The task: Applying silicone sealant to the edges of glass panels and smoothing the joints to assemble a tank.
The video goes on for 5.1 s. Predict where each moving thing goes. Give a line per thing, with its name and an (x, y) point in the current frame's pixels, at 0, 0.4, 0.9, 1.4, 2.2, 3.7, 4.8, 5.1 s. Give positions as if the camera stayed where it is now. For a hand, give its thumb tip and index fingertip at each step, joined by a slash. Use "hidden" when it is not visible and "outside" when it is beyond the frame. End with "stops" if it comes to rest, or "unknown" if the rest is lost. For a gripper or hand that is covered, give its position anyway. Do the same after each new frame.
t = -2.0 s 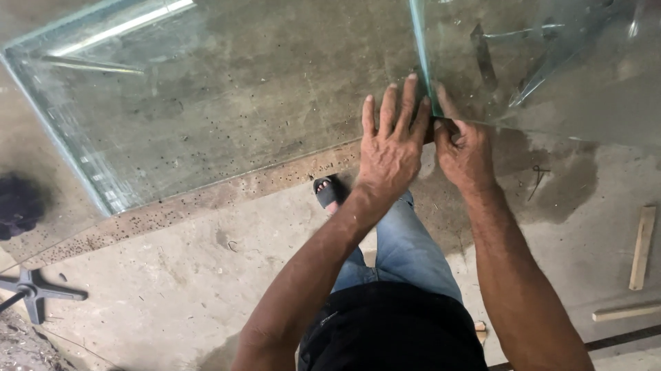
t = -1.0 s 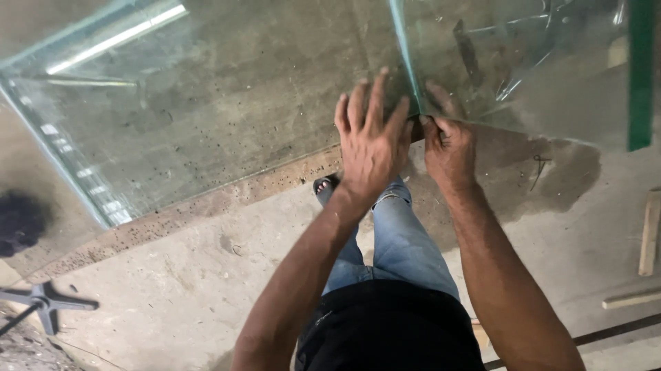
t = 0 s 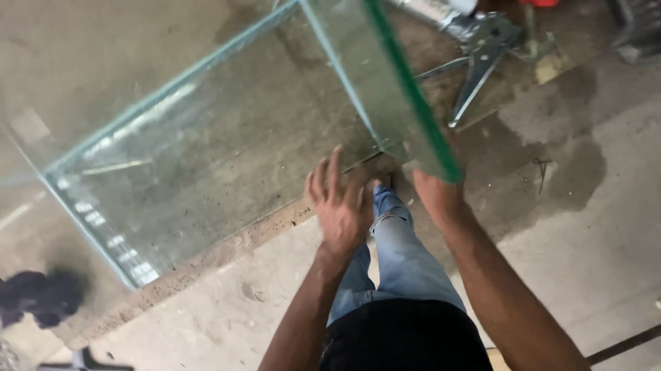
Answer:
small metal scraper blade: (398, 106) (405, 86) (421, 77) (448, 41) hidden (155, 289) (74, 152) (46, 163)
left hand: (370, 181)/(364, 165) (319, 273)/(303, 255) (275, 322)/(258, 313) (247, 345)/(233, 337) (268, 304)/(254, 295) (138, 311)/(166, 294) (105, 234)/(92, 212) (107, 230)/(97, 210)
right hand: (418, 156)/(418, 149) (410, 101)/(419, 104) (423, 101)/(438, 100) (446, 64)/(461, 55) (419, 114)/(428, 102) (177, 290)/(158, 275) (85, 149)/(74, 146) (56, 156)/(51, 158)

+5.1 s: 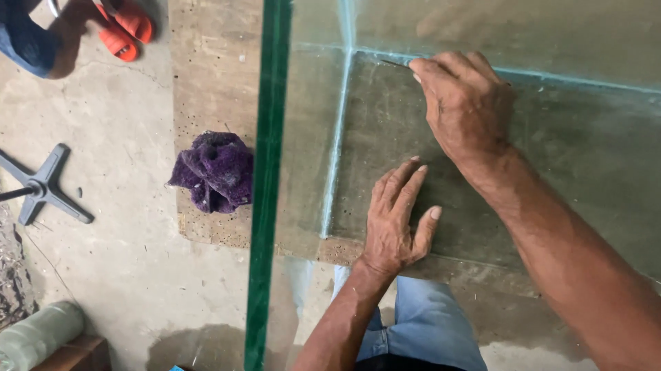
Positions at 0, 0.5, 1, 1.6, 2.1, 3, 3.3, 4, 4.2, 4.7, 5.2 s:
small metal scraper blade: (397, 64) hidden hidden (388, 60) (404, 61) (448, 68) (464, 71) (511, 78) (527, 81) (562, 88) (599, 93)
right hand: (416, 68)/(414, 65) (391, 59)/(388, 53) (412, 59)/(395, 61) (429, 60)/(410, 63) (456, 68)/(429, 68) (493, 72)/(470, 70) (514, 79)/(491, 75) (567, 87)/(538, 79) (584, 90)/(555, 82) (628, 108)/(592, 90) outside/(628, 93)

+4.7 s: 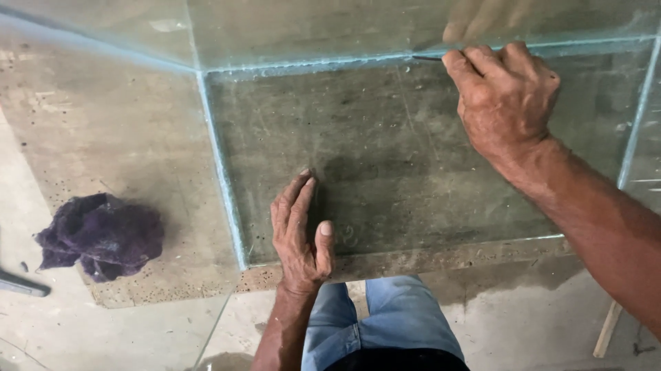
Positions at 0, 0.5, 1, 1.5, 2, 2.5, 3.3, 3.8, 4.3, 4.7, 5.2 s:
small metal scraper blade: (428, 58) (466, 55) (513, 53) (550, 51) (583, 50) (610, 48) outside (643, 79) (634, 67) (620, 63) (598, 64)
left hand: (325, 223)/(313, 183) (328, 224)/(316, 183) (330, 224)/(318, 183) (330, 224)/(318, 184) (327, 228)/(317, 185) (322, 231)/(314, 188) (322, 232)/(314, 188) (342, 224)/(333, 183) (339, 220)/(330, 183) (346, 218)/(337, 181) (351, 216)/(339, 179)
right hand: (490, 65)/(453, 55) (526, 61)/(490, 49) (571, 53)/(538, 48) (614, 59)/(579, 48) (630, 52)/(615, 46) (641, 80)/(645, 44) outside (638, 90)/(643, 82) (620, 82)/(641, 72) (608, 78)/(626, 68) (576, 99)/(606, 73)

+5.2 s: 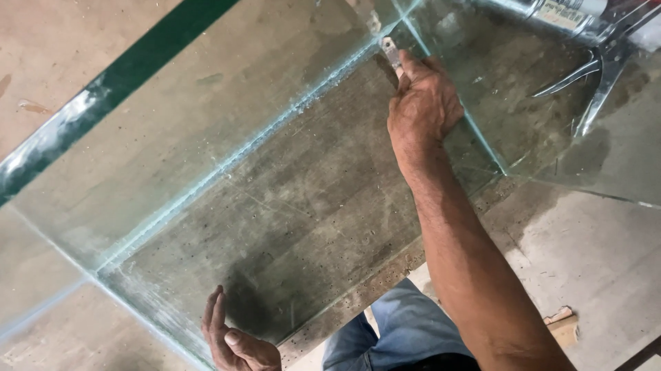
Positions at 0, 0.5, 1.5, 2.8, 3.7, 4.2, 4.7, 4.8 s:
small metal scraper blade: (391, 54) (380, 67) (375, 68) (383, 70) (345, 94) (318, 115) (290, 138) (288, 141)
small white lump of silicone: hidden (366, 56) (361, 59) (369, 60) (330, 87) (303, 111) (276, 136) (272, 138)
left hand: (229, 335)/(222, 297) (229, 336)/(222, 297) (254, 347)/(246, 307) stops
right hand: (400, 86)/(402, 57) (402, 83)/(391, 75) (400, 86)/(383, 70) (399, 85)/(388, 73) (372, 108)/(352, 91) (339, 126)/(328, 115) (312, 144)/(296, 134) (310, 147)/(294, 135)

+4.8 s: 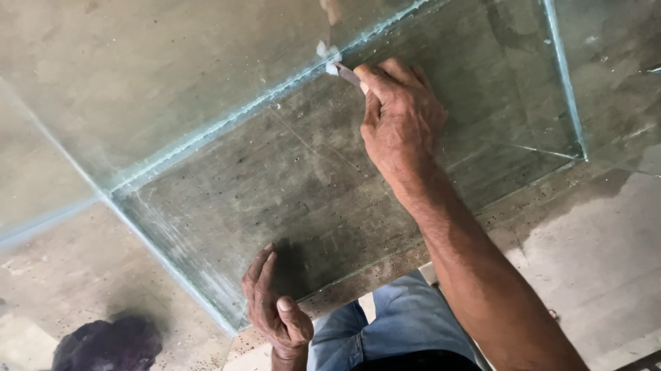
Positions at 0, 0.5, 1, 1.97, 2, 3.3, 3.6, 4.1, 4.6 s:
small metal scraper blade: (349, 75) (403, 73) (410, 187) (432, 29) (430, 29) (374, 59) (360, 66) (343, 80) (319, 92)
small white lump of silicone: (332, 68) (384, 62) (385, 184) (310, 252) (309, 253) (307, 259) (307, 260) (305, 263) (303, 263)
left hand: (283, 299)/(276, 256) (282, 300)/(277, 260) (420, 215)/(386, 164) (323, 248)/(314, 240) (323, 249)/(313, 240) (320, 256)/(313, 247) (319, 258)/(313, 249) (318, 259)/(311, 250) (314, 260)/(308, 251)
right hand: (372, 88)/(358, 68) (416, 85)/(413, 74) (431, 198)/(424, 180) (451, 48)/(444, 31) (449, 49)/(443, 31) (395, 77)/(384, 57) (380, 84)/(369, 65) (360, 92)/(353, 73) (340, 106)/(329, 92)

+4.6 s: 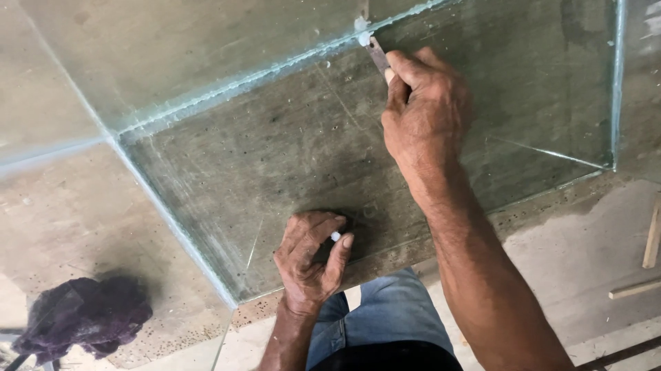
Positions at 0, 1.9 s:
small white lump of silicone: (336, 236) outside
left hand: (349, 234)/(342, 224) outside

